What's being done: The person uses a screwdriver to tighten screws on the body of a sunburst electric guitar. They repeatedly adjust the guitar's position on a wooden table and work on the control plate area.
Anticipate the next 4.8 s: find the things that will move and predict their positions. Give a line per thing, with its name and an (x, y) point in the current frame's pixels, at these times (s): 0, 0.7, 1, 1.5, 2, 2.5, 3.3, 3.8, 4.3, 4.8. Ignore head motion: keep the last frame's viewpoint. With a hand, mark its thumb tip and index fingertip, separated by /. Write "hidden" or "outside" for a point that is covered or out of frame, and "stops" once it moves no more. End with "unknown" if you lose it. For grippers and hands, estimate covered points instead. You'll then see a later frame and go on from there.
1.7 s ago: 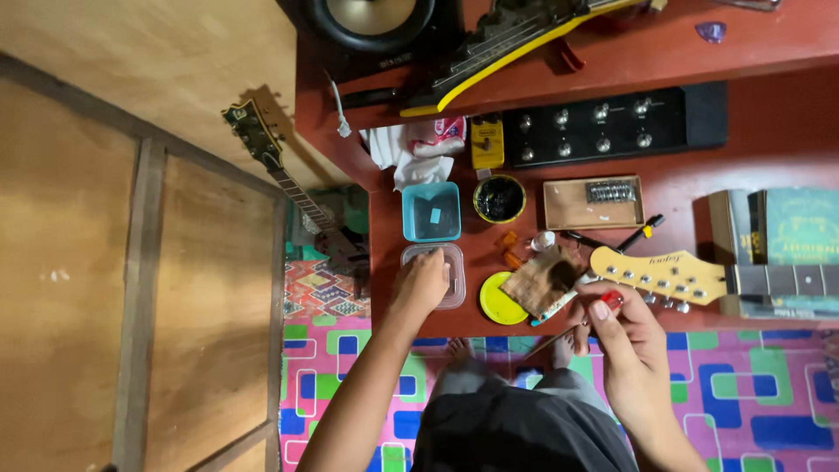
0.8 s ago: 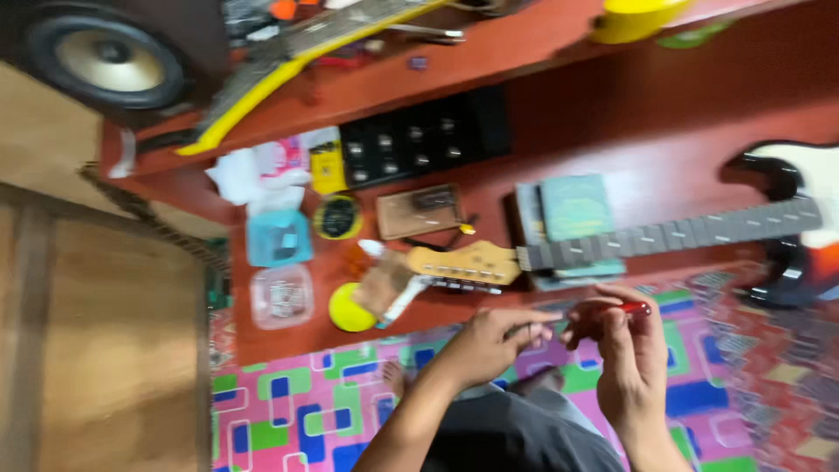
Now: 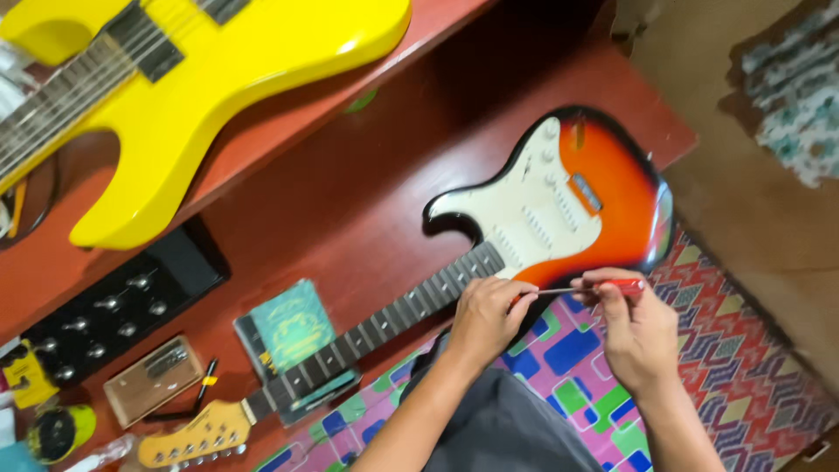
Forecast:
red-handled screwdriver: (598, 288) (602, 225) (609, 226) (604, 228) (599, 233) (595, 230) (600, 225) (595, 230) (585, 225) (597, 224)
left hand: (534, 298)/(534, 292) (557, 255)/(556, 252) (560, 258)/(559, 256) (558, 256)/(557, 256) (557, 258)/(555, 258) (556, 257)/(555, 258) (613, 227)/(622, 208) (625, 218)/(599, 201) (616, 208)/(607, 196) (632, 215)/(623, 203)
right hand: (607, 284)/(590, 276) (606, 221)/(592, 227) (609, 226)/(598, 234) (606, 227)/(593, 235) (598, 233)/(588, 239) (595, 232)/(584, 237) (587, 236)/(579, 235) (587, 244)/(582, 233) (580, 232)/(569, 231) (579, 245)/(561, 220)

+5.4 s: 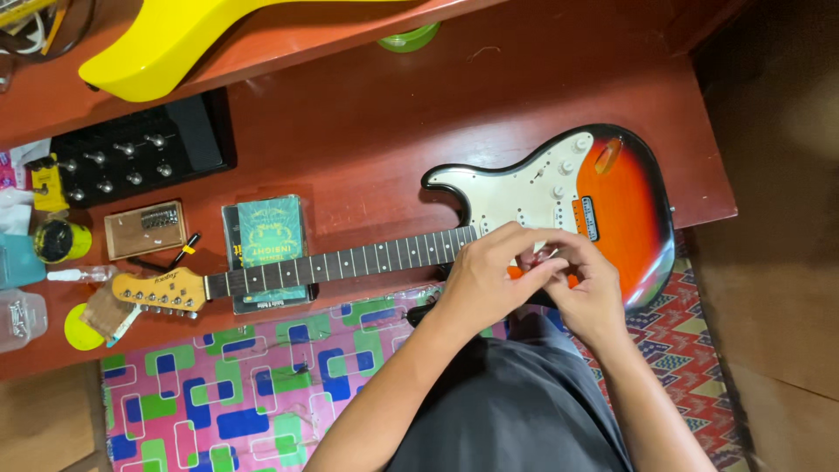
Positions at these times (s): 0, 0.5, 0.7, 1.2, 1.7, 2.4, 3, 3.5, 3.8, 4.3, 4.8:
red-handled screwdriver: (539, 258) (552, 253) (542, 271) (546, 242) (558, 239) (554, 239) (571, 244) (576, 243) (556, 235) (415, 202) (543, 206)
left hand: (557, 265)/(557, 240) (559, 264)/(563, 246) (566, 280)/(548, 256) (562, 248)/(549, 238) (580, 251)/(561, 233) (579, 243)/(553, 240) (526, 270)/(527, 267) (533, 274)/(531, 271) (503, 276)/(503, 270) (273, 236)/(277, 234) (275, 236)/(269, 230)
right hand: (547, 272)/(544, 234) (557, 266)/(547, 229) (538, 282)/(533, 269) (543, 264)/(537, 241) (552, 249)/(548, 244) (549, 260)/(547, 238) (561, 253)/(557, 245) (569, 247)/(557, 234) (568, 226)/(551, 221) (443, 190)/(437, 193) (558, 195)/(562, 201)

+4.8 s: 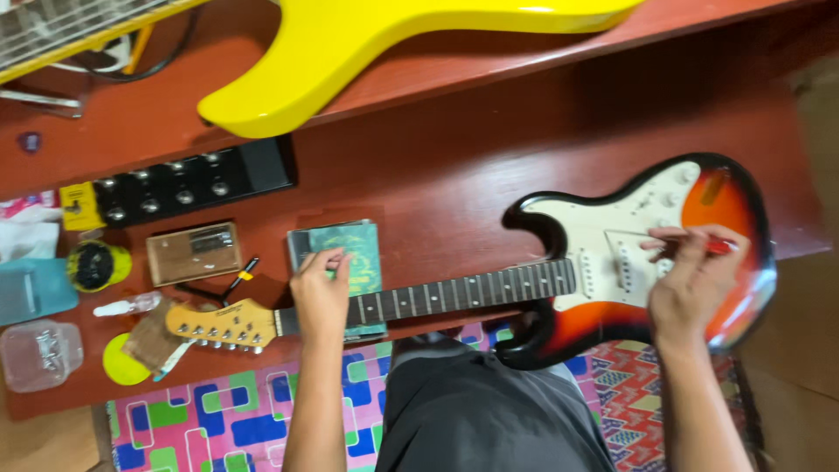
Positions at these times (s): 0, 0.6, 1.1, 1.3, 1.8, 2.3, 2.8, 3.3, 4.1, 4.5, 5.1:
red-handled screwdriver: (679, 241) (710, 201) (708, 196) (708, 199) (702, 196) (712, 170) (686, 182) (702, 166) (694, 188) (695, 186) (710, 168)
left hand: (350, 257)/(343, 250) (490, 261)/(488, 255) (606, 243)/(604, 233) (612, 219)/(615, 207) (616, 215)/(624, 203) (729, 172)/(756, 156) (725, 171)/(698, 178) (730, 172)/(736, 139) (735, 194)/(720, 177) (733, 190)/(739, 164) (733, 186)/(747, 155)
right hand: (705, 233)/(700, 236) (726, 189)/(712, 196) (717, 188)/(705, 195) (711, 190)/(703, 197) (697, 190)/(691, 195) (674, 186)/(668, 173) (667, 195)/(663, 180) (678, 185)/(674, 173) (670, 206)/(665, 183) (665, 199)/(666, 187) (687, 188)/(699, 150)

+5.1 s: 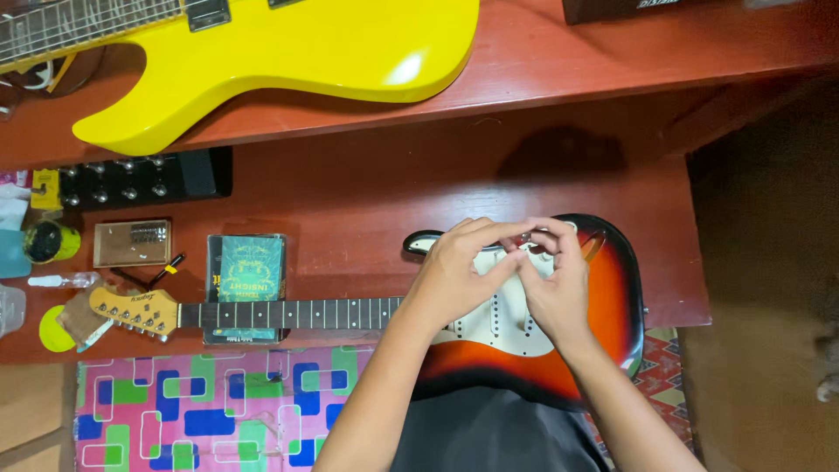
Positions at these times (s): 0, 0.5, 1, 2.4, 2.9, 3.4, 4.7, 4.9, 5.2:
red-handled screwdriver: (522, 239) (518, 250) (516, 247) (518, 242) (406, 274) (352, 284) (587, 241) stops
left hand: (523, 258)/(532, 232) (526, 260)/(519, 241) (532, 254)/(514, 239) (498, 265)/(493, 260) (251, 278)/(252, 281) (231, 273)/(236, 273) (526, 266)/(521, 239) (539, 261)/(535, 234) (541, 258)/(539, 236)
right hand: (519, 253)/(527, 221) (509, 263)/(519, 235) (510, 256)/(510, 242) (524, 243)/(515, 221) (423, 270)/(421, 248) (368, 282)/(371, 258) (597, 233)/(591, 232) (590, 236)/(584, 235) (584, 237)/(576, 237)

